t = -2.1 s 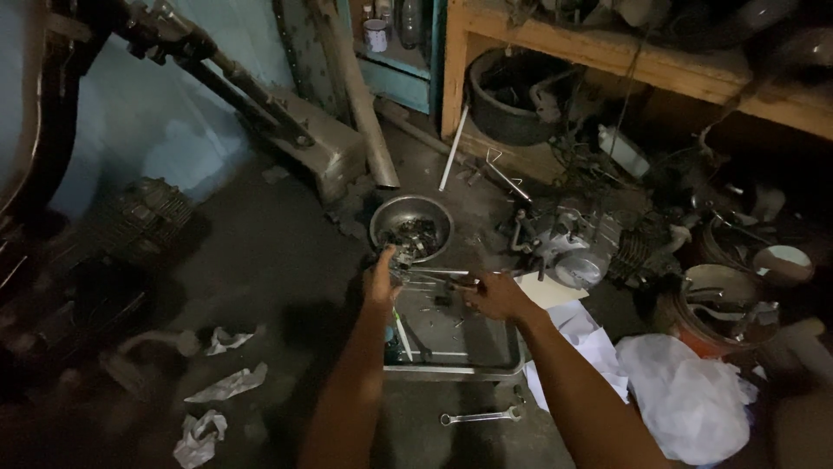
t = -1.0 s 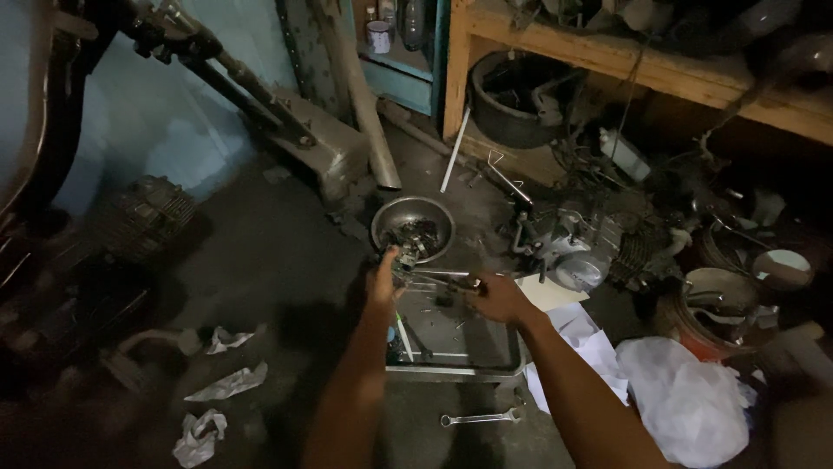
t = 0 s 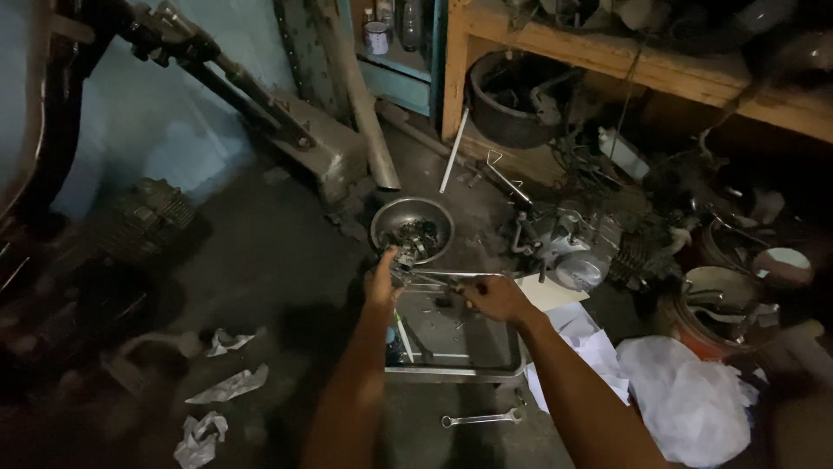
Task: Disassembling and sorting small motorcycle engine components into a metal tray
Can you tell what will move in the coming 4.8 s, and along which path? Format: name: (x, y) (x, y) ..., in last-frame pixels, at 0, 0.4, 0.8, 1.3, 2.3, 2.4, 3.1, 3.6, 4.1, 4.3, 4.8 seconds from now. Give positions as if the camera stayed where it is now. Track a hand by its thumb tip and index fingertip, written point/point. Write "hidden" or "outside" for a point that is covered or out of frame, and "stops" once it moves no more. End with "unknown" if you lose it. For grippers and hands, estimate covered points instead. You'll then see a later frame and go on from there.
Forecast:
left hand: (405, 272)/(394, 254) (406, 272)/(395, 251) (395, 248)/(392, 266) (397, 243)/(393, 263) (397, 245)/(392, 260) (398, 245)/(392, 260) (402, 275)/(392, 257) (397, 248)/(391, 264) (399, 249)/(396, 264) (400, 262)/(395, 261) (397, 250)/(395, 267)

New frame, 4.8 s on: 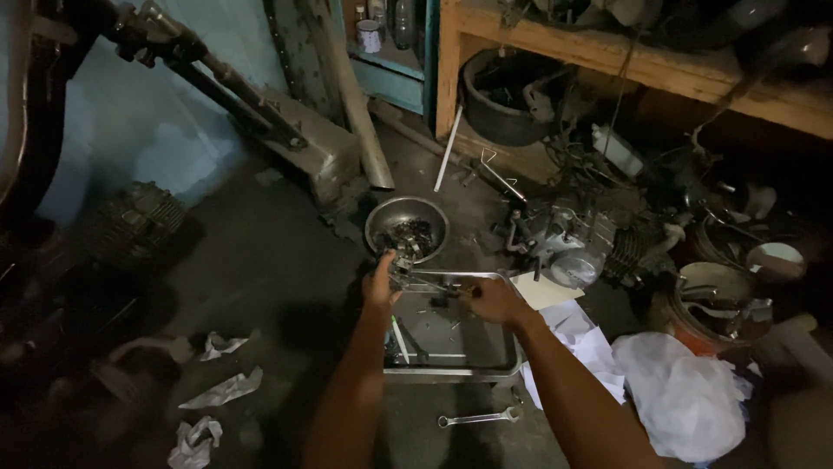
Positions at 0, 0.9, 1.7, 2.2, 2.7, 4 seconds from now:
small metal carburetor body: (398, 271) (402, 274) (416, 283) (418, 292) (423, 294) (429, 301)
screwdriver with amber handle: (456, 293) (455, 299) (481, 337) hidden hidden hidden
left hand: (392, 250)/(391, 268) (402, 254)/(385, 269) (440, 292)/(412, 279) (436, 292)/(406, 287) (434, 292)/(415, 295) (432, 288)/(426, 294)
right hand: (458, 298)/(464, 299) (469, 316)/(460, 291) (481, 346)/(482, 327) (474, 344)/(467, 334) (475, 345)/(473, 339) (438, 321)/(437, 317)

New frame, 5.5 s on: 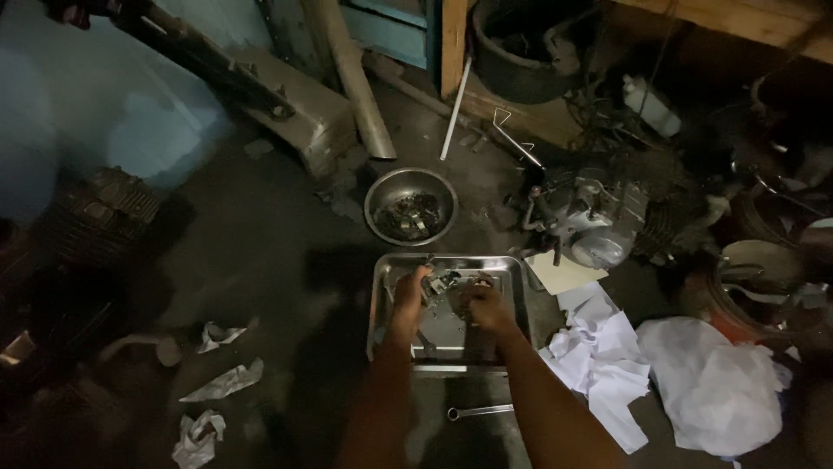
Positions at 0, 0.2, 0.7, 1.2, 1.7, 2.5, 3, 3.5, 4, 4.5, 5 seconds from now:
small metal carburetor body: (436, 283) (434, 282) (437, 280) (433, 280) (441, 280) (436, 277) (435, 273) (426, 272) (421, 268) (420, 266) (418, 260)
screwdriver with amber handle: hidden hidden (510, 345) (510, 345) (510, 345) (510, 345) (506, 330) (506, 327) (483, 291) (457, 290) (459, 285)
left hand: (429, 269)/(429, 281) (427, 265)/(429, 278) (432, 251)/(434, 265) (414, 256)/(431, 275) (430, 255)/(435, 279) (420, 255)/(428, 274) (415, 252)/(428, 269) (404, 252)/(421, 269) (395, 253)/(418, 266) (395, 249)/(416, 257) (429, 286)/(406, 261)
right hand: (470, 302)/(470, 300) (467, 294)/(460, 286) (473, 291)/(471, 280) (482, 289)/(475, 276) (466, 280)/(466, 270) (513, 312)/(512, 300) (506, 325)/(505, 317) (491, 318)/(509, 306) (487, 274)/(482, 281) (471, 273)/(465, 273) (470, 260)/(468, 272)

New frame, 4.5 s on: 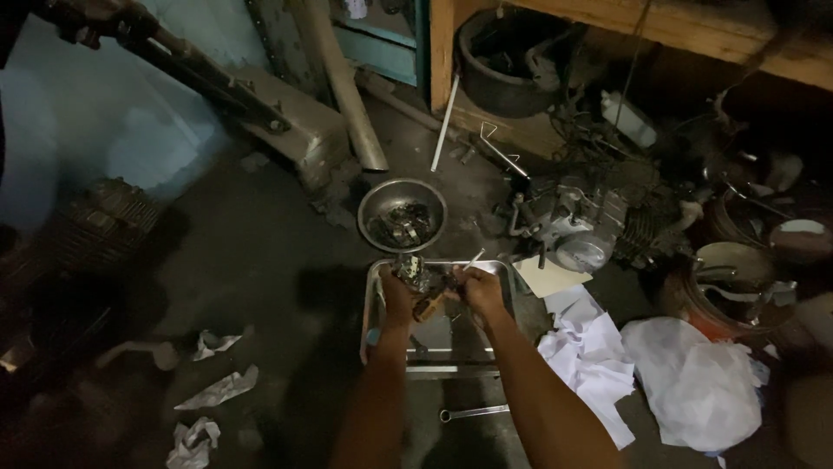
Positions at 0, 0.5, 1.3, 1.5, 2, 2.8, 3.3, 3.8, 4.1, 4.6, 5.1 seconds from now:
small metal carburetor body: (410, 272) (407, 267) (403, 261) (409, 260) (415, 257) (412, 254) (397, 259) (391, 259) (394, 258) (407, 250) (410, 265)
screwdriver with amber handle: (444, 290) (445, 285) (437, 282) (440, 284) (444, 284) (446, 271) (451, 263) (431, 268) (441, 265) (465, 274) (488, 305)
left hand: (385, 256)/(406, 264) (419, 292)/(396, 268) (402, 269)/(389, 255) (403, 272)/(393, 260) (408, 267)/(400, 261) (403, 262)/(402, 259) (382, 242)/(393, 249) (376, 235)/(386, 244) (394, 244)/(386, 241) (392, 225)/(400, 248) (395, 228)/(407, 245)
right hand: (459, 278)/(453, 278) (458, 264)/(456, 277) (474, 279)/(464, 268) (473, 282)/(464, 270) (466, 283)/(459, 273) (438, 254)/(447, 263) (447, 266)/(452, 269) (442, 280)/(448, 280) (449, 272)/(459, 273) (476, 276)/(480, 274) (494, 302)/(495, 290)

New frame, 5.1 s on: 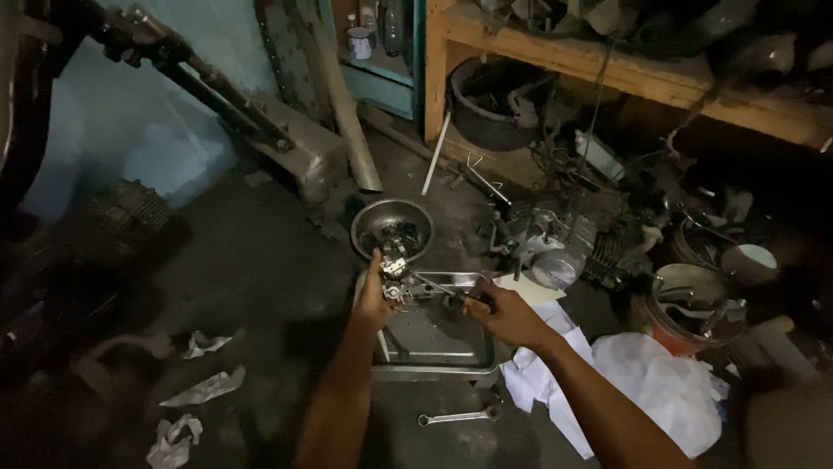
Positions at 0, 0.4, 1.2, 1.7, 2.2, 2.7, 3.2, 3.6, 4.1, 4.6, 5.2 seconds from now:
small metal carburetor body: (396, 279) (412, 290) (422, 321) (417, 328) (421, 322) stops
screwdriver with amber handle: (458, 296) (463, 309) (468, 337) (454, 339) (455, 333) (456, 335) (456, 335) (455, 334) (455, 340) (451, 336) (454, 342)
left hand: (385, 242)/(394, 261) (401, 264)/(394, 274) (429, 301)/(424, 312) (425, 309)/(416, 324) (415, 305)/(414, 309) (435, 336)/(414, 311) stops
right hand: (469, 311)/(471, 301) (470, 320)/(476, 320) (471, 343)/(471, 341) (459, 345)/(459, 350) (457, 337)/(455, 327) (456, 343)/(449, 331) (453, 336)/(446, 332) (454, 340)/(446, 333) (465, 359)/(470, 366) (455, 344)/(453, 341) (458, 355)/(464, 357)

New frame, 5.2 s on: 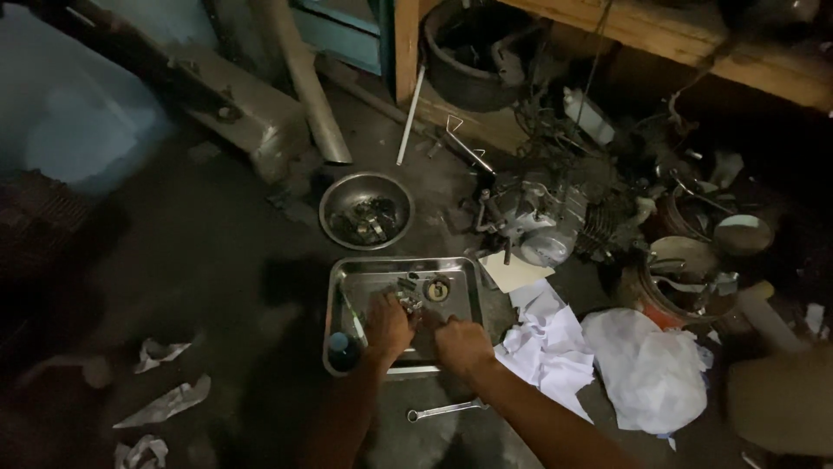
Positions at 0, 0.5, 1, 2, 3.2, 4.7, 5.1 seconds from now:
screwdriver with amber handle: (440, 327) (442, 325) (455, 312) (438, 327) (447, 333) (444, 323) (450, 325)
left hand: (419, 314)/(394, 299) (413, 314)/(395, 299) (426, 307)/(396, 296) (403, 297)/(405, 297) (407, 291)/(397, 298) (410, 294)/(402, 301) (404, 289)/(400, 297)
right hand: (445, 341)/(452, 342) (450, 338)/(447, 337) (453, 327)/(454, 312) (436, 336)/(428, 322) (449, 318)/(448, 330) (449, 331)/(459, 336) (450, 319)/(449, 326)

